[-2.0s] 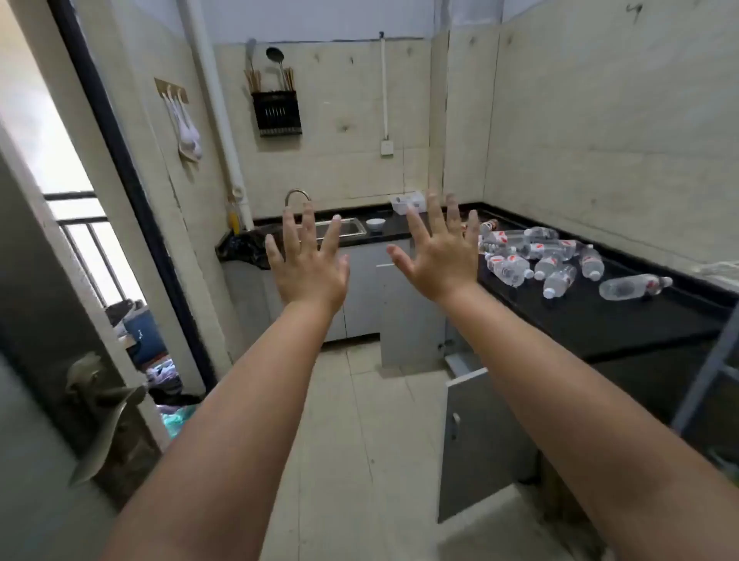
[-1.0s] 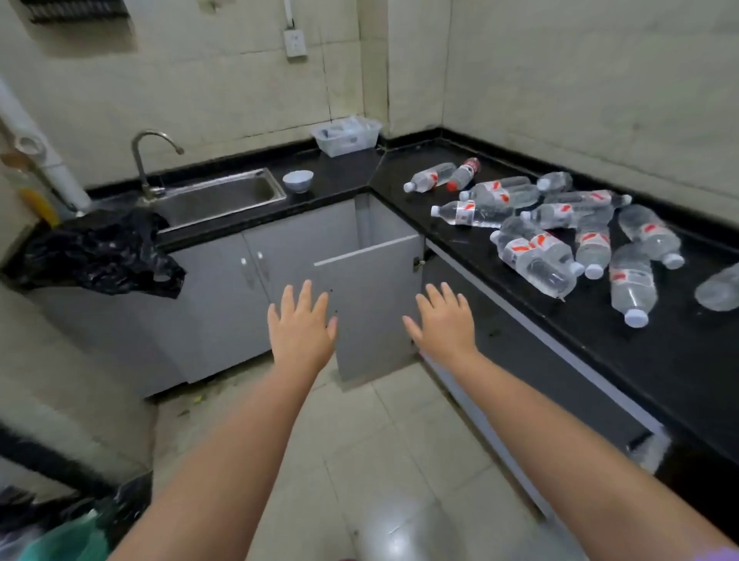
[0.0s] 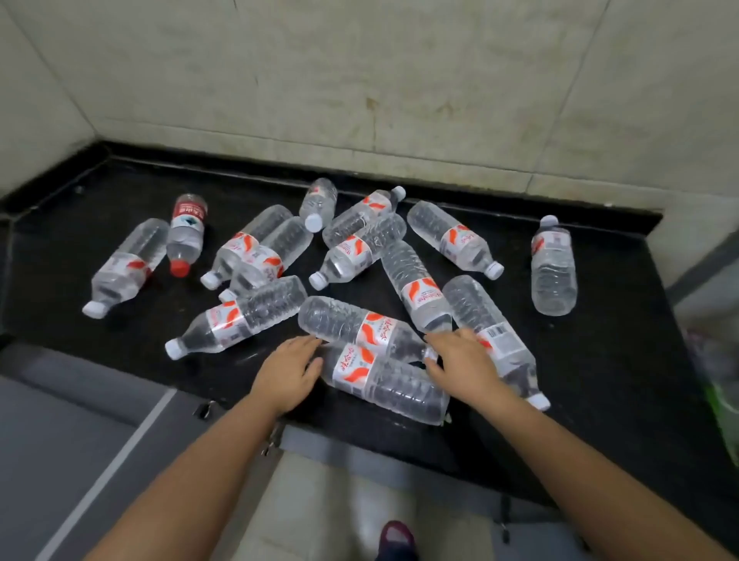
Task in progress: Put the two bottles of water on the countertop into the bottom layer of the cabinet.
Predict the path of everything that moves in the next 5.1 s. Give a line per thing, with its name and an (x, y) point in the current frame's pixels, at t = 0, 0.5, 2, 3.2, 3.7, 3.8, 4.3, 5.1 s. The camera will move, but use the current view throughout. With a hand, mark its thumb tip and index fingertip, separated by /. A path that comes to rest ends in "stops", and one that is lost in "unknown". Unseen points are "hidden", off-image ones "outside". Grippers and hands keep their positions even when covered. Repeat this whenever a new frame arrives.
clear water bottle with white cap: (381, 381) (371, 386) (393, 540) (415, 484) (422, 482) (431, 478) (473, 467) (474, 455)
clear water bottle with white cap: (364, 329) (358, 334) outside (489, 471) (489, 470) (492, 469) (490, 471) (498, 462)
left hand: (329, 359)/(320, 338) (301, 377)/(311, 361) (381, 532)/(391, 524) (413, 465)/(420, 441) (424, 470)/(428, 450) (432, 462)/(438, 444) (483, 450)/(483, 439) (430, 502)/(434, 476)
right hand: (426, 349)/(422, 328) (412, 363)/(416, 345) outside (492, 465)/(494, 457) (497, 458)/(498, 450) (499, 457)/(501, 449) (500, 463)/(512, 447) (457, 522)/(478, 508)

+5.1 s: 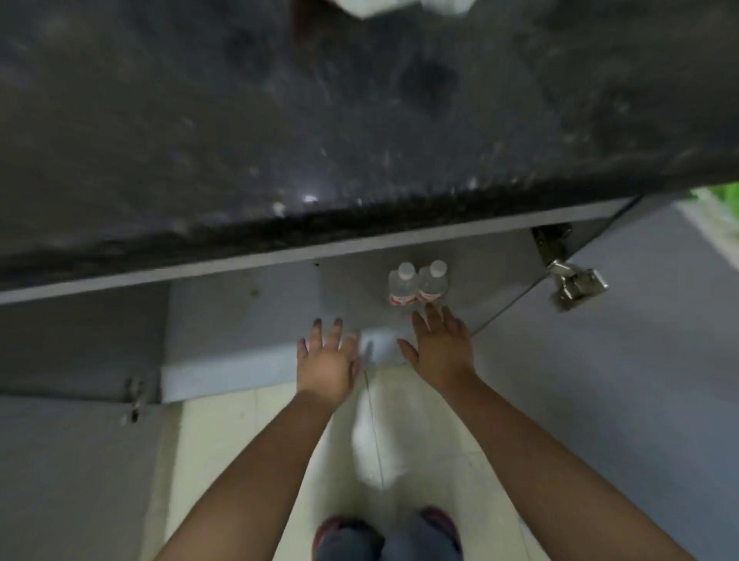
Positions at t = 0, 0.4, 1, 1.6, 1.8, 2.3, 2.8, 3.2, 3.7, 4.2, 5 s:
clear water bottle with white cap: outside outside outside outside outside outside hidden outside (364, 368) (359, 350) (368, 306)
clear water bottle with white cap: outside outside outside (180, 26) (173, 28) outside outside outside (316, 377) (320, 353) (320, 354)
left hand: (358, 356)/(355, 324) (248, 497)/(241, 397) unknown
right hand: (401, 362)/(422, 335) (391, 501)/(425, 474) outside (400, 19)/outside (396, 47)/outside unknown

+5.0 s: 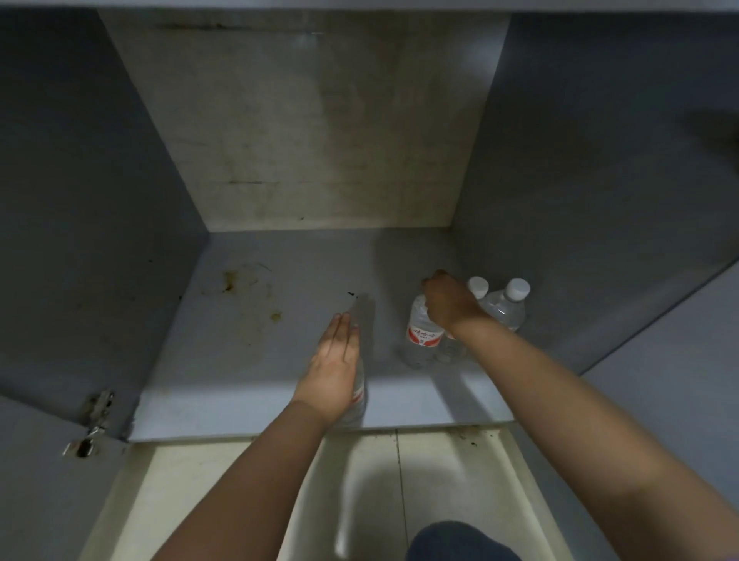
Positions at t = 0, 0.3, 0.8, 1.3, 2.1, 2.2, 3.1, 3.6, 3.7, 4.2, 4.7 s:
clear water bottle with white cap: (424, 330) (427, 327) (426, 324) (427, 322) (430, 311) stops
clear water bottle with white cap: (353, 387) (356, 391) (353, 386) (392, 334) (393, 315) stops
left hand: (344, 362)/(350, 308) (338, 366)/(352, 311) (350, 361)/(345, 327) (397, 304)/(389, 276) (372, 358)/(361, 355) (358, 386)/(347, 390) unknown
right hand: (436, 297)/(429, 289) (434, 296)/(422, 276) (429, 298)/(423, 264) (451, 320)/(437, 269) (407, 406)/(412, 363) (402, 395)/(410, 385) unknown

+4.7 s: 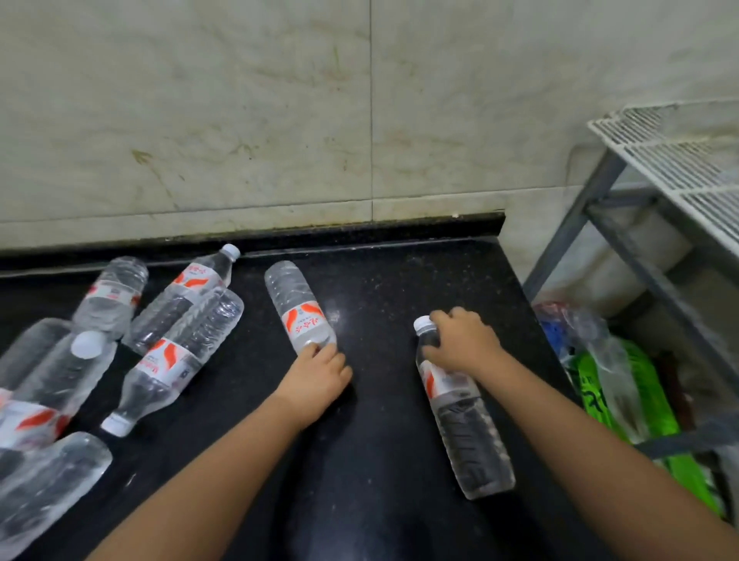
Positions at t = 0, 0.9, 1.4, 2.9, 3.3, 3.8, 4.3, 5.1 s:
clear water bottle with white cap: (462, 411) outside outside outside outside (318, 559) (323, 545) (323, 548)
clear water bottle with white cap: (299, 310) outside outside outside outside outside outside outside
left hand: (300, 424)/(315, 400) outside outside outside/(271, 533) outside/(270, 535) outside/(273, 529) outside/(272, 530) (289, 551)/(278, 529)
right hand: (422, 345)/(432, 318) outside outside outside/(331, 550) (322, 554)/(319, 529) (325, 523)/(326, 509) (329, 506)/(331, 492) (332, 506)/(332, 497)

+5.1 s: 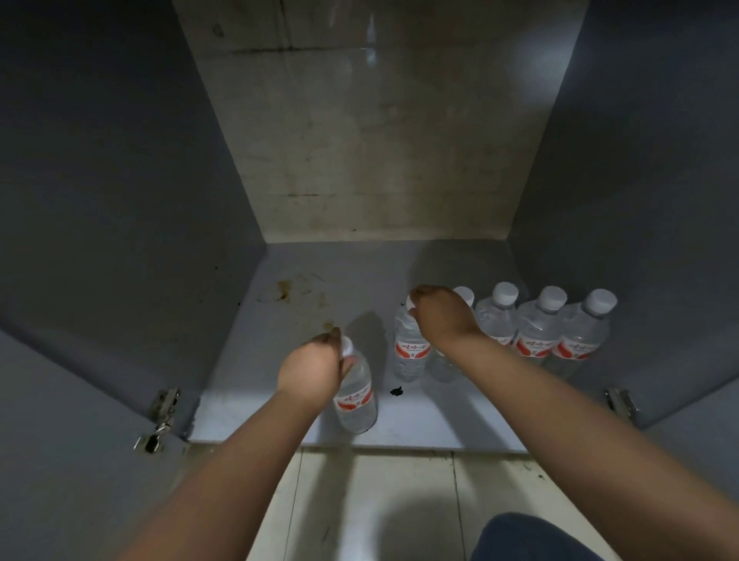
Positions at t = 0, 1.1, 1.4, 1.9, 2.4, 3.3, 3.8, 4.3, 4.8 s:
clear water bottle with white cap: (411, 341) (407, 340) (407, 339) (407, 325) stops
clear water bottle with white cap: (352, 389) (374, 346) (371, 341) (371, 335) stops
clear water bottle with white cap: outside outside outside outside outside outside outside hidden (84, 499)
left hand: (350, 349)/(334, 326) (374, 309)/(371, 281) (363, 313)/(362, 278) (268, 420)/(269, 374) unknown
right hand: (420, 303)/(419, 300) (413, 303)/(402, 280) (401, 302)/(404, 273) (343, 460)/(377, 446) unknown

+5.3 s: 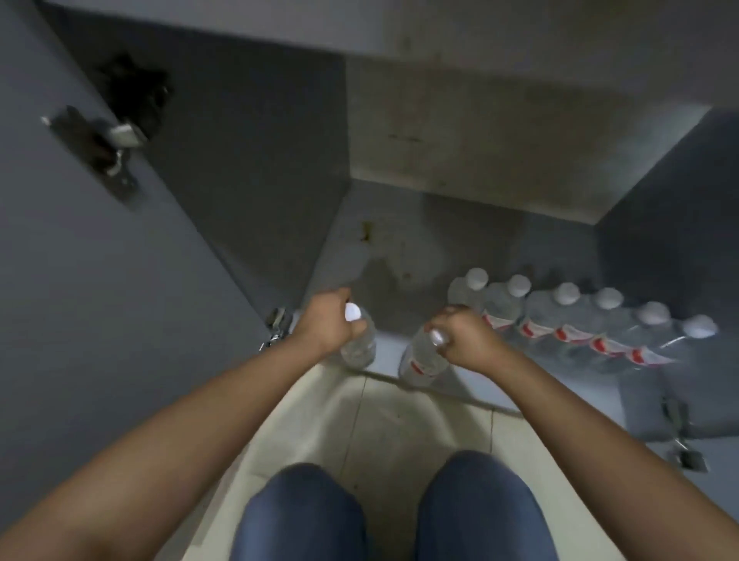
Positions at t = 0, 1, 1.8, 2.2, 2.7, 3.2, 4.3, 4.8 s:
clear water bottle with white cap: (424, 356) (419, 354) (417, 304) (424, 302) (427, 303) (431, 300) (432, 247) (432, 247)
clear water bottle with white cap: (357, 338) (352, 329) (348, 327) (351, 325) (351, 325) (394, 300) (391, 254) (391, 254)
left hand: (363, 319)/(345, 307) (363, 292)/(335, 278) (361, 291)/(355, 255) (360, 290)/(354, 253) (348, 299)/(357, 274) (400, 271)/(392, 264) (356, 329)/(355, 299) unknown
right hand: (443, 343)/(428, 340) (419, 328)/(413, 303) (431, 280)/(433, 268) (436, 270)/(438, 262) (429, 273)/(438, 249) (430, 324)/(438, 289) (407, 351)/(426, 346) (178, 177)/(310, 252)

